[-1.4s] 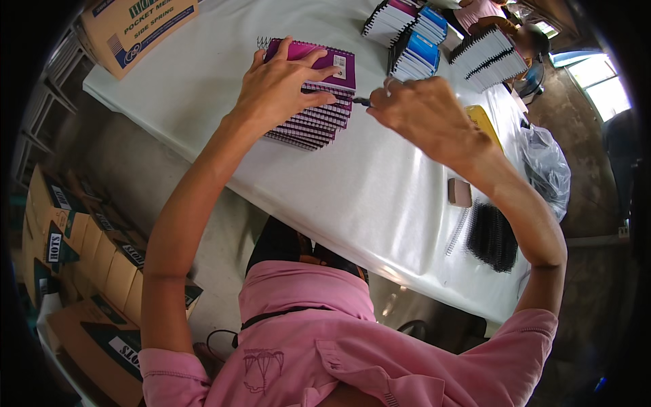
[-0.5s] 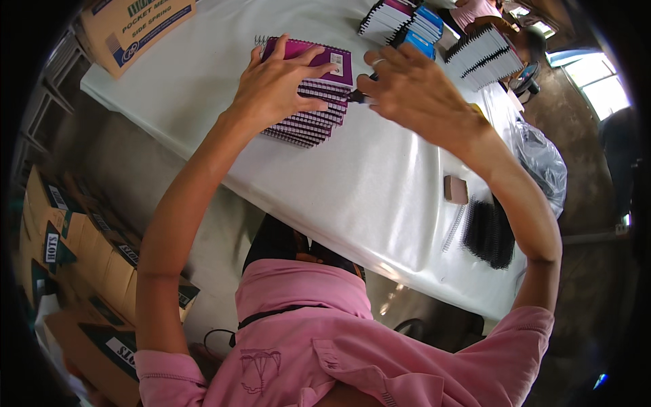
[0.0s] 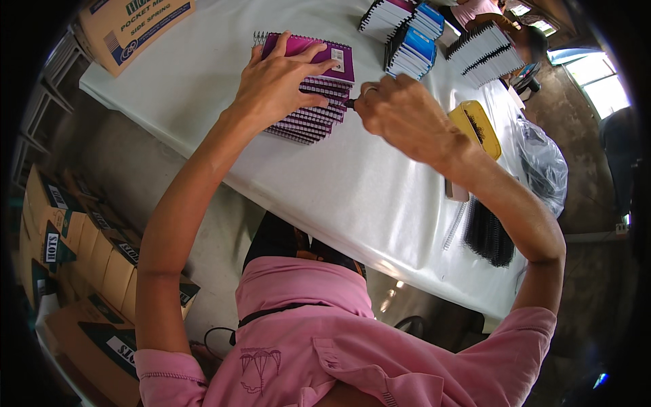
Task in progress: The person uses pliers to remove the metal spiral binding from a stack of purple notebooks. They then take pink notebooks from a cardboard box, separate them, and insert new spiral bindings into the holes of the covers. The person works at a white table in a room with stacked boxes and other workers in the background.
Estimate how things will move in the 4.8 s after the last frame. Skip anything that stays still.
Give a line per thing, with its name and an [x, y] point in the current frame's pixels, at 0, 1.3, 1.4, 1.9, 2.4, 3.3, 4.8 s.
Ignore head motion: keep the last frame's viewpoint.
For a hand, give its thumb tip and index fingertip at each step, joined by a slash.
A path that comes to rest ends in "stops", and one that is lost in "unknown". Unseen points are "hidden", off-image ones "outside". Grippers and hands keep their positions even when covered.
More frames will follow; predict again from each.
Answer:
blue-handled cutting pliers: [354, 103] [360, 107] [353, 108] [361, 108] [360, 112] [357, 108] [347, 120]
left hand: [319, 104]/[331, 62] [315, 106]/[337, 63] [313, 105]/[335, 63] [316, 105]/[340, 61] [313, 113]/[339, 60] [318, 114]/[339, 58] [308, 124]/[343, 65]
right hand: [382, 119]/[379, 118] [380, 105]/[367, 102] [382, 121]/[371, 117] [375, 113]/[364, 110] [375, 110]/[358, 109] [365, 120]/[354, 109] [359, 126]/[345, 125]

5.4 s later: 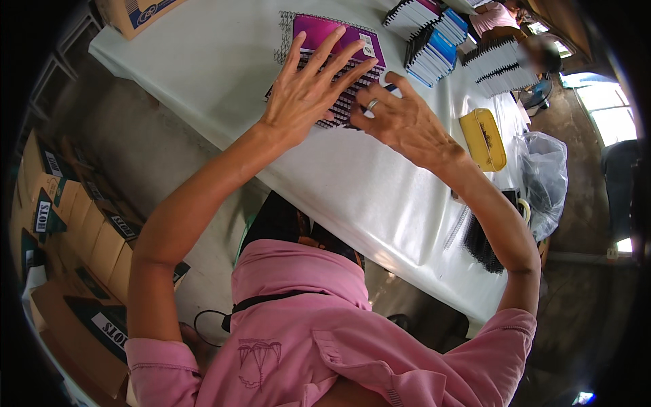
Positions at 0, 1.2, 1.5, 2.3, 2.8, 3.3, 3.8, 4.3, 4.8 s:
stack of purple spiral notebooks: [331, 69] [329, 71] [329, 69] [327, 69] [327, 70] [329, 68] [332, 66] [325, 70] [315, 86]
blue-handled cutting pliers: [370, 106] [366, 108] [366, 108] [364, 112] [363, 116] [383, 147] [398, 174] stops
left hand: [326, 113]/[371, 63] [322, 115]/[371, 69] [320, 115]/[367, 71] [322, 105]/[367, 73] [320, 100]/[366, 73] [325, 101]/[368, 73] [328, 114]/[360, 62] [316, 62]/[271, 52] [298, 44]/[306, 61]
right hand: [375, 118]/[360, 115] [369, 132]/[369, 131] [371, 120]/[361, 110] [358, 128]/[349, 121] [355, 134]/[345, 132] [348, 146]/[350, 138] [407, 35]/[412, 40] [329, 9]/[318, 44] [376, 105]/[322, 115]

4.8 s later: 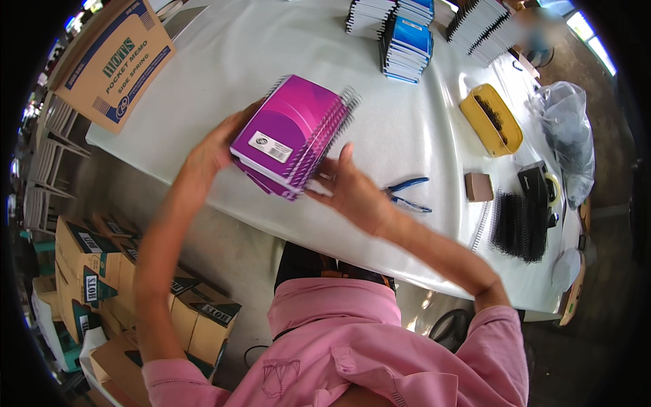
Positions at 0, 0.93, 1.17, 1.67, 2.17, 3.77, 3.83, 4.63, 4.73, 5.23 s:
stack of purple spiral notebooks: [290, 135] [263, 121] [282, 124] [282, 126] [287, 126] [279, 127] [279, 127] [275, 127] stops
blue-handled cutting pliers: [405, 193] [405, 193] [398, 197] [388, 185] [331, 157] [324, 143] [326, 144] [323, 165] stops
left hand: [257, 100]/[276, 109] [262, 51]/[261, 66] [320, 94]/[320, 65] [315, 126]/[312, 100] [335, 104]/[368, 97] [329, 104]/[363, 98] [329, 105]/[364, 100] [322, 113]/[363, 109] [322, 112]/[363, 109] [317, 117]/[337, 125]
right hand: [349, 140]/[307, 160] [338, 188]/[340, 148] [405, 211]/[410, 193] [380, 194]/[396, 181] [366, 130]/[311, 162] [348, 123]/[311, 157] [348, 125]/[315, 160] [350, 135]/[308, 171] [351, 134]/[308, 169] [347, 137]/[303, 169]

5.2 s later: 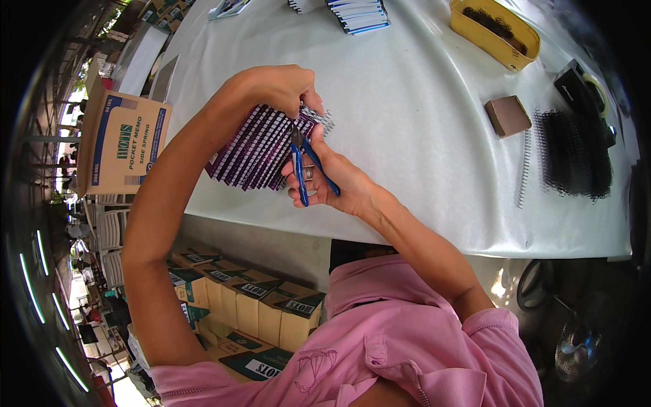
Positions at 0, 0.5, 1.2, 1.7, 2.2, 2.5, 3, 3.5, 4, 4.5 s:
blue-handled cutting pliers: [307, 161] [311, 161] [317, 150] [324, 157] [327, 161] [327, 159] [332, 164] [334, 160] [337, 156] [444, 129]
left hand: [288, 116]/[316, 111] [294, 116]/[318, 110] [307, 119]/[326, 111] [312, 120]/[321, 111] [313, 121]/[325, 107] [315, 120]/[325, 104] [320, 125]/[326, 106] [318, 121]/[336, 102] [320, 118]/[344, 98] [338, 94]/[352, 53]
right hand: [320, 123]/[289, 172] [324, 122]/[296, 171] [330, 122]/[302, 166] [336, 122]/[310, 165] [341, 127]/[310, 170] [339, 124]/[313, 167] [344, 128]/[319, 171] [344, 131]/[323, 172] [345, 131]/[330, 169] [350, 152]/[352, 103]

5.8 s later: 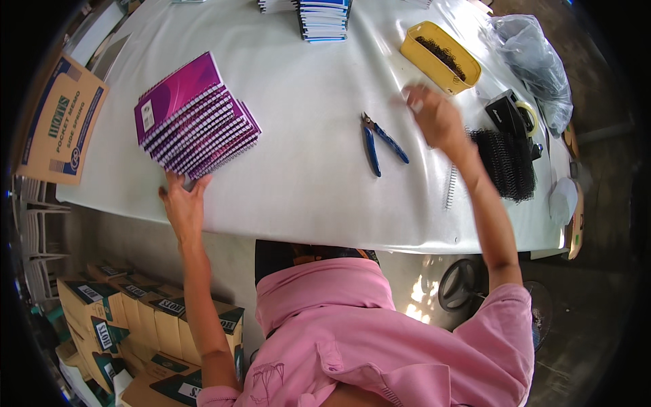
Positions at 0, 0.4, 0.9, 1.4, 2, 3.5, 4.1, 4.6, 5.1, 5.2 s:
stack of purple spiral notebooks: [195, 119] [205, 102] [207, 103] [218, 98] [217, 96] [221, 92] [222, 92] [218, 95] stops
blue-handled cutting pliers: [378, 140] [348, 138] [285, 71] [231, 59] [223, 76] [239, 88] [239, 93] [236, 98] [232, 116] [230, 115]
left hand: [209, 177]/[173, 160] [196, 163]/[160, 142] [186, 100]/[175, 74] [206, 90]/[199, 76] [211, 97]/[195, 76] [217, 112]/[199, 66] [215, 119]/[198, 66] [213, 122]/[191, 65] [212, 124]/[191, 66] [211, 128]/[188, 66]
right hand: [403, 103]/[409, 92] [352, 174]/[349, 136] [297, 90]/[282, 66] [248, 47]/[219, 54] [242, 66]/[215, 72] [254, 71]/[234, 77] [252, 82]/[233, 84] [247, 96]/[231, 99] [264, 110]/[260, 109] [261, 104]/[258, 106]

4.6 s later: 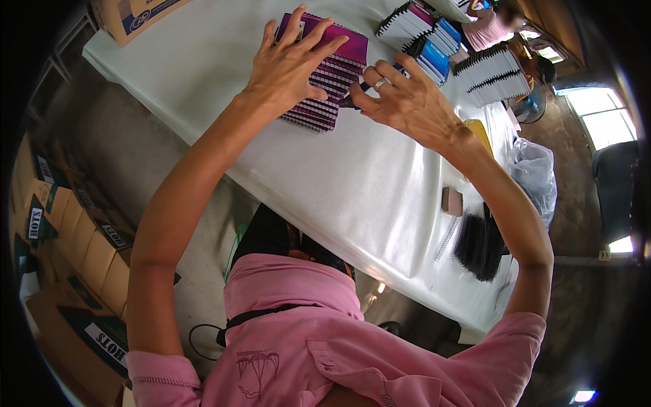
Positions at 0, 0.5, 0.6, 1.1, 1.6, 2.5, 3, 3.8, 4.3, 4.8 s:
blue-handled cutting pliers: [364, 91] [337, 99] [340, 97] [358, 98] [341, 103] [344, 109] [346, 112] [336, 115] [355, 113] [337, 122]
left hand: [316, 91]/[348, 38] [311, 92]/[343, 39] [311, 94]/[343, 37] [313, 97]/[351, 32] [315, 96]/[351, 34] [313, 107]/[350, 49] unknown
right hand: [373, 96]/[364, 89] [367, 114]/[365, 111] [372, 109]/[367, 108] [375, 101]/[360, 98] [373, 109]/[369, 104] [367, 120]/[361, 121] [368, 119]/[358, 119] [367, 128]/[362, 128] [364, 122]/[348, 122] [365, 129]/[356, 125]

